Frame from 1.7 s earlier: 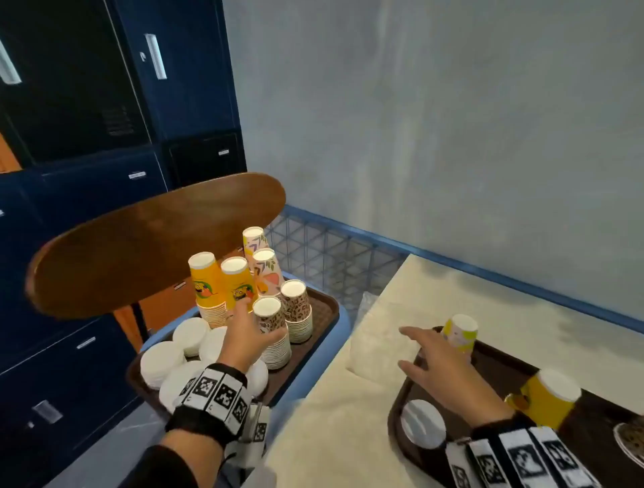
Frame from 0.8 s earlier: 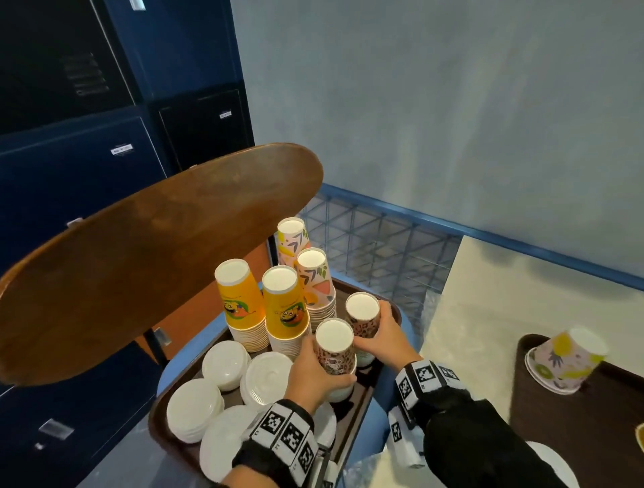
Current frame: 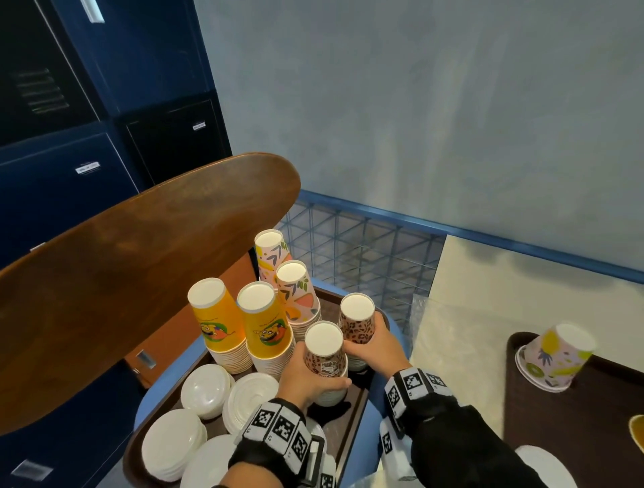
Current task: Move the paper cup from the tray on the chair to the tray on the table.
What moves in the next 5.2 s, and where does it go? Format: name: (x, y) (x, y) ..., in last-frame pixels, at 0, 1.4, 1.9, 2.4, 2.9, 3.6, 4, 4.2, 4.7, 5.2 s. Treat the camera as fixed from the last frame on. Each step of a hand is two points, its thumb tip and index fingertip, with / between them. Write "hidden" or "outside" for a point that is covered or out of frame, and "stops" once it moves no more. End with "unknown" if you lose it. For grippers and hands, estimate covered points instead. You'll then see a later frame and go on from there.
leopard-print paper cup stack: (326, 360) outside outside outside outside stops
leopard-print paper cup stack: (357, 325) outside outside outside outside stops
yellow paper cup stack: (266, 327) (266, 327) (266, 327) (266, 327) (266, 327) (266, 327) (266, 327) (268, 327) (292, 335) (304, 331)
pink fruit-print paper cup stack: (298, 297) (298, 297) (298, 297) (298, 297) (298, 297) (298, 297) (298, 297) (297, 298) (337, 317) (348, 324)
left hand: (358, 384)/(325, 342) outside outside outside outside (374, 325)/(332, 273) (288, 314)/(234, 275) (284, 317)/(248, 286) (321, 336)/(290, 307) (331, 369)/(299, 335)
right hand: (336, 343)/(358, 311) outside outside outside outside (443, 331)/(458, 276) (302, 296)/(321, 254) (288, 296)/(301, 251) (324, 311)/(335, 283) (330, 362)/(350, 320)

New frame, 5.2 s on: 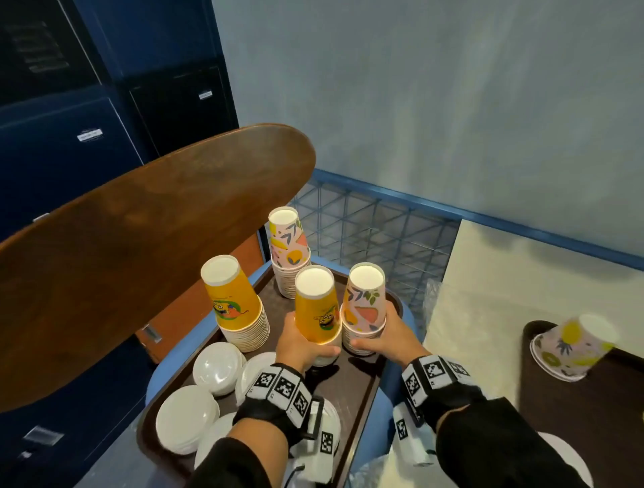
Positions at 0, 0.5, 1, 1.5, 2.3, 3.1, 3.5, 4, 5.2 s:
yellow paper cup stack: (318, 313) (371, 303) outside outside outside outside stops
pink fruit-print paper cup stack: (363, 307) (431, 306) outside outside outside hidden hidden hidden hidden
yellow paper cup stack: (234, 302) (234, 302) (234, 302) (234, 302) (234, 302) (234, 302) (234, 302) (243, 301) (314, 309)
pink fruit-print paper cup stack: (290, 251) (290, 251) (290, 251) (290, 251) (290, 251) (290, 251) (290, 251) (290, 251) (360, 303)
left hand: (345, 351)/(311, 316) (399, 349)/(359, 299) outside outside outside outside (390, 330)/(354, 278) (248, 291)/(202, 251) (330, 343)/(302, 293)
right hand: (344, 345)/(364, 303) (394, 340)/(427, 298) outside outside outside outside (453, 353)/(473, 287) (292, 270)/(312, 226) (341, 342)/(355, 298)

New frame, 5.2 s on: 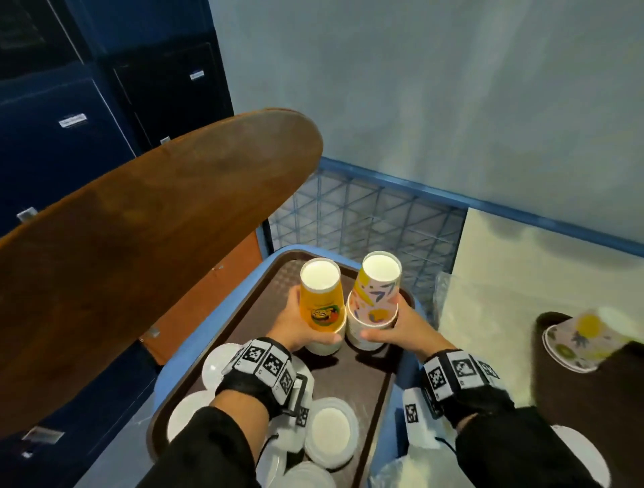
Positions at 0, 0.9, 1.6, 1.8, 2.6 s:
yellow paper cup stack: (322, 304) (480, 335) outside outside outside
pink fruit-print paper cup stack: (373, 299) (639, 399) outside outside outside
left hand: (347, 344)/(312, 289) (611, 470)/(537, 361) outside outside outside
right hand: (356, 341)/(367, 294) (595, 472)/(631, 409) outside outside outside

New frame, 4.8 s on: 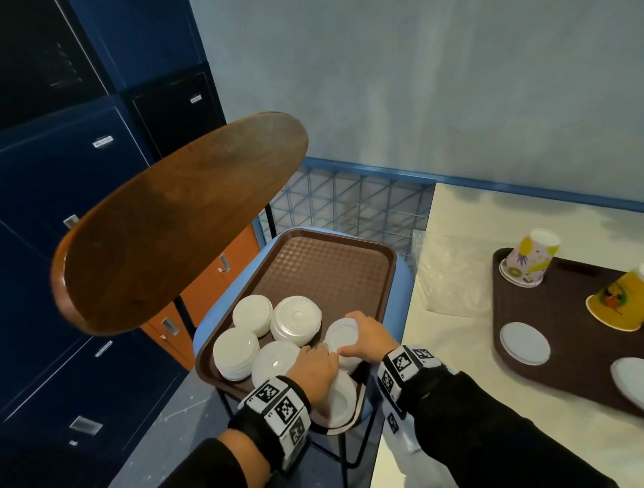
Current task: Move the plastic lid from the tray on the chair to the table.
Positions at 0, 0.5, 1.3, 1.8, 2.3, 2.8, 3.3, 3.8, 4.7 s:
small translucent plastic lid stack: (336, 399) (289, 343) (301, 324) (283, 332) (309, 313) (530, 345) outside outside hidden
small translucent plastic lid stack: (343, 341) (329, 370) (334, 382) (323, 391) (339, 369) (638, 386) outside outside hidden
left hand: (322, 397)/(326, 358) (296, 346)/(277, 322) (309, 329)/(288, 314) (293, 335)/(271, 314) (315, 314)/(293, 299) (522, 329)/(509, 319) outside outside (641, 387)/(613, 353)
right hand: (335, 350)/(346, 317) (317, 374)/(321, 332) (331, 395)/(331, 351) (320, 404)/(322, 365) (333, 373)/(339, 353) (626, 379)/(617, 366) outside outside outside

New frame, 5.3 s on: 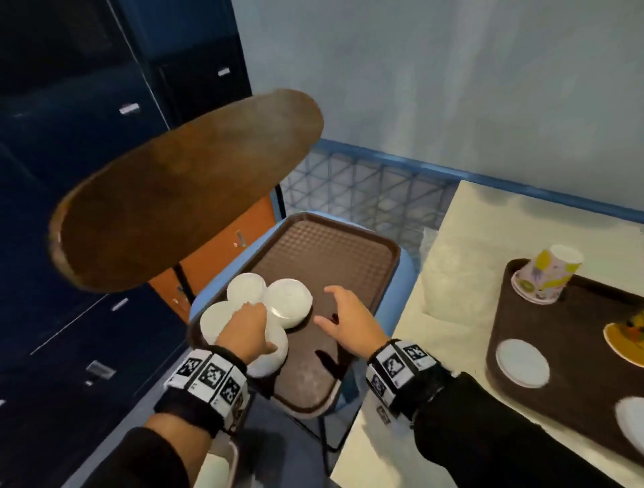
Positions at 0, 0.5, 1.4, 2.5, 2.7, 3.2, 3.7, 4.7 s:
large white plastic lid stack: (266, 350) (267, 349) (303, 333) (588, 475) (582, 475) (582, 469) stops
large white plastic lid stack: (287, 302) (284, 301) (395, 325) outside outside stops
medium white plastic lid stack: (216, 322) (216, 322) (216, 322) (216, 322) (216, 322) (216, 322) (216, 322) (229, 330)
left hand: (279, 346)/(267, 315) (271, 358)/(265, 326) (320, 340)/(303, 310) (582, 447)/(542, 419) (569, 441)/(531, 420) (552, 400)/(519, 376) (284, 292)/(265, 281) (234, 333)/(209, 316)
right hand: (314, 317)/(325, 286) (274, 307)/(299, 283) (392, 319)/(408, 304) outside outside outside (337, 312)/(333, 295) (239, 301)/(267, 281)

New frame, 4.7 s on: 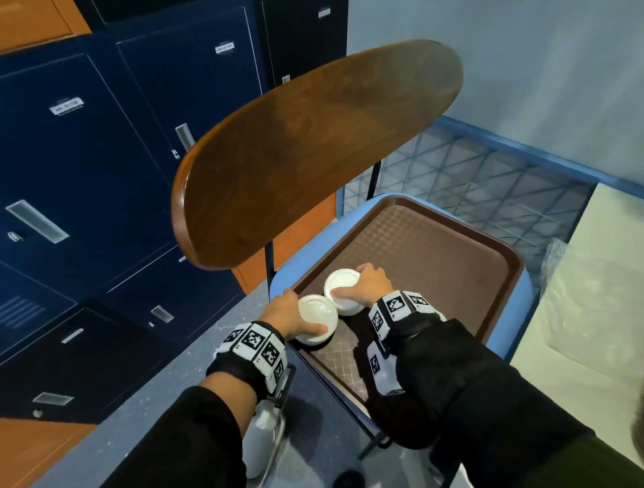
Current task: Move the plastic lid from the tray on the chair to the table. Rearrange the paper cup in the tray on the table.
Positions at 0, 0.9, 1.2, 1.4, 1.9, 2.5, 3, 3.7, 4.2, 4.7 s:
medium white plastic lid stack: (315, 319) (544, 383) outside outside outside hidden outside outside stops
medium white plastic lid stack: (344, 290) outside outside outside hidden hidden hidden hidden hidden hidden
left hand: (326, 326)/(296, 300) (607, 414)/(580, 402) outside outside outside unknown
right hand: (331, 291)/(358, 270) outside outside outside unknown

